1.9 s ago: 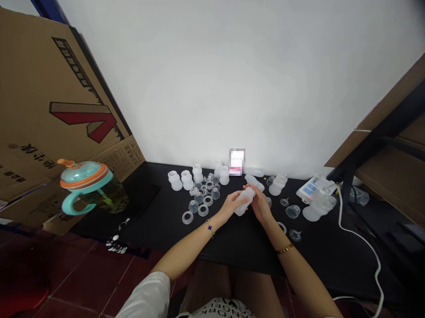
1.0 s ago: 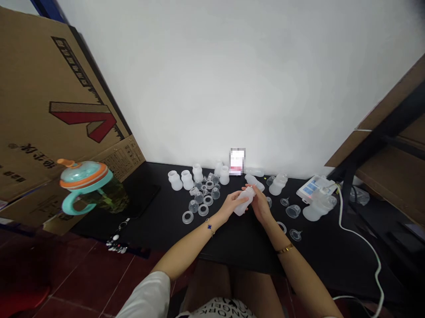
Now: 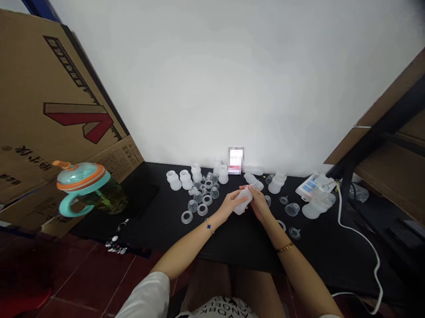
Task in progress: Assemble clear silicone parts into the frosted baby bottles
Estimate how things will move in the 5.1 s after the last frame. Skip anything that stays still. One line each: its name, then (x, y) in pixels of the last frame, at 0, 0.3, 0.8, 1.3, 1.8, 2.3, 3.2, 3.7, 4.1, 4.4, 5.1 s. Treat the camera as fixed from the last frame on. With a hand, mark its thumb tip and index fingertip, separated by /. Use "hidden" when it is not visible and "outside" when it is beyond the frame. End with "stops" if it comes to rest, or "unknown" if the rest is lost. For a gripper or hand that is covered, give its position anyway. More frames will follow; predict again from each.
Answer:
frosted baby bottle with nipple collar: (243, 201) (243, 201) (243, 200) (241, 198) (236, 191) (235, 191) (235, 190) (235, 190) (233, 189) (235, 191) (237, 194)
clear dome bottle cap: (268, 201) (268, 201) (268, 201) (268, 201) (268, 201) (268, 201) (265, 202) (245, 203) (247, 190) (254, 184) (259, 182)
left hand: (249, 197)/(249, 192) (250, 197)/(249, 192) (251, 197)/(250, 192) (248, 197)/(246, 189) (233, 185)/(236, 184) (236, 186)/(236, 184) (238, 186)/(237, 185) (237, 187)/(237, 186) (235, 184)/(235, 183) (237, 186)/(237, 186) (242, 192)/(237, 185)
right hand: (248, 185)/(242, 187) (248, 186)/(242, 187) (248, 185)/(242, 188) (248, 185)/(242, 186) (242, 189)/(239, 186) (240, 190)/(238, 187) (259, 196)/(266, 193) (246, 210)/(240, 201) (243, 195)/(246, 186) (250, 187)/(252, 178) (255, 183)/(259, 178)

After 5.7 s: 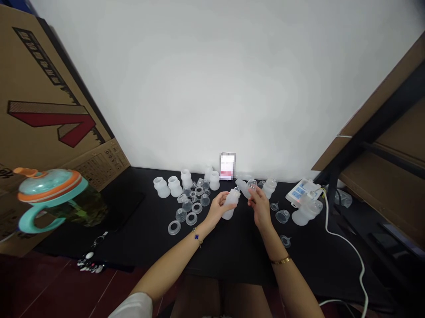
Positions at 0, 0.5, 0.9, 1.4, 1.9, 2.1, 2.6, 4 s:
clear dome bottle cap: (252, 187) (251, 190) (256, 186) (247, 189) (243, 189) stops
right hand: (249, 190)/(251, 185) (257, 187)/(254, 185) (255, 188)/(260, 181) (247, 190)/(250, 183) (243, 191)/(246, 185) stops

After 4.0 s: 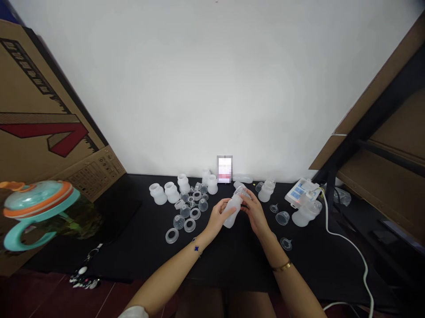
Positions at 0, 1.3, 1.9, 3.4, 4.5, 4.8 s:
left hand: (236, 208)/(233, 201) (236, 207)/(235, 201) (236, 207)/(233, 201) (234, 205)/(234, 203) (229, 200)/(238, 205) (237, 208)/(237, 205)

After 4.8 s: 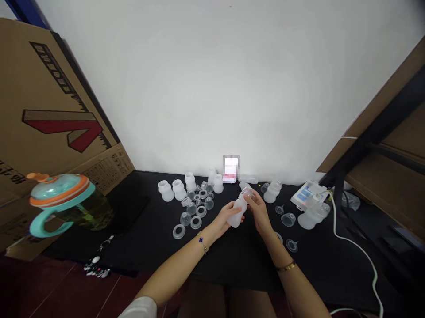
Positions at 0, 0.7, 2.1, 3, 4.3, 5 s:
clear dome bottle cap: (246, 193) (246, 193) (245, 192) (233, 188) stops
left hand: (243, 208)/(242, 204) (235, 201)/(246, 208) (237, 200)/(242, 203) (235, 200)/(228, 185) (236, 202)/(232, 187) (239, 204)/(232, 189)
right hand: (245, 195)/(245, 189) (247, 195)/(244, 189) (247, 195)/(247, 186) (229, 217)/(238, 186) (225, 225)/(242, 187) (229, 224)/(241, 188)

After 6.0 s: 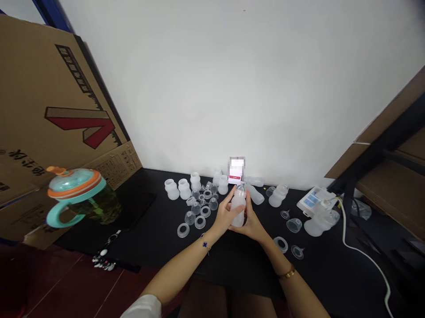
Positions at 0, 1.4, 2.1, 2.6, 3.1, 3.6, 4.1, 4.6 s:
frosted baby bottle with nipple collar: (238, 209) (238, 211) (238, 210) (238, 205) (237, 205) (249, 211) (310, 203) (298, 203)
clear dome bottle cap: (240, 190) (239, 191) (239, 190) (240, 185) (239, 185) (250, 192) (312, 195) (300, 194)
left hand: (244, 206)/(235, 187) (243, 205)/(234, 194) (243, 204)/(235, 193) (232, 196)/(235, 187) (238, 200)/(231, 186) (249, 216)/(243, 192) (250, 216)/(243, 194) (250, 215)/(244, 197)
right hand: (229, 226)/(249, 189) (232, 228)/(245, 194) (232, 227)/(244, 193) (234, 218)/(244, 191) (232, 220)/(243, 190) (249, 202)/(253, 189) (299, 195)/(321, 196) (295, 194)/(305, 191)

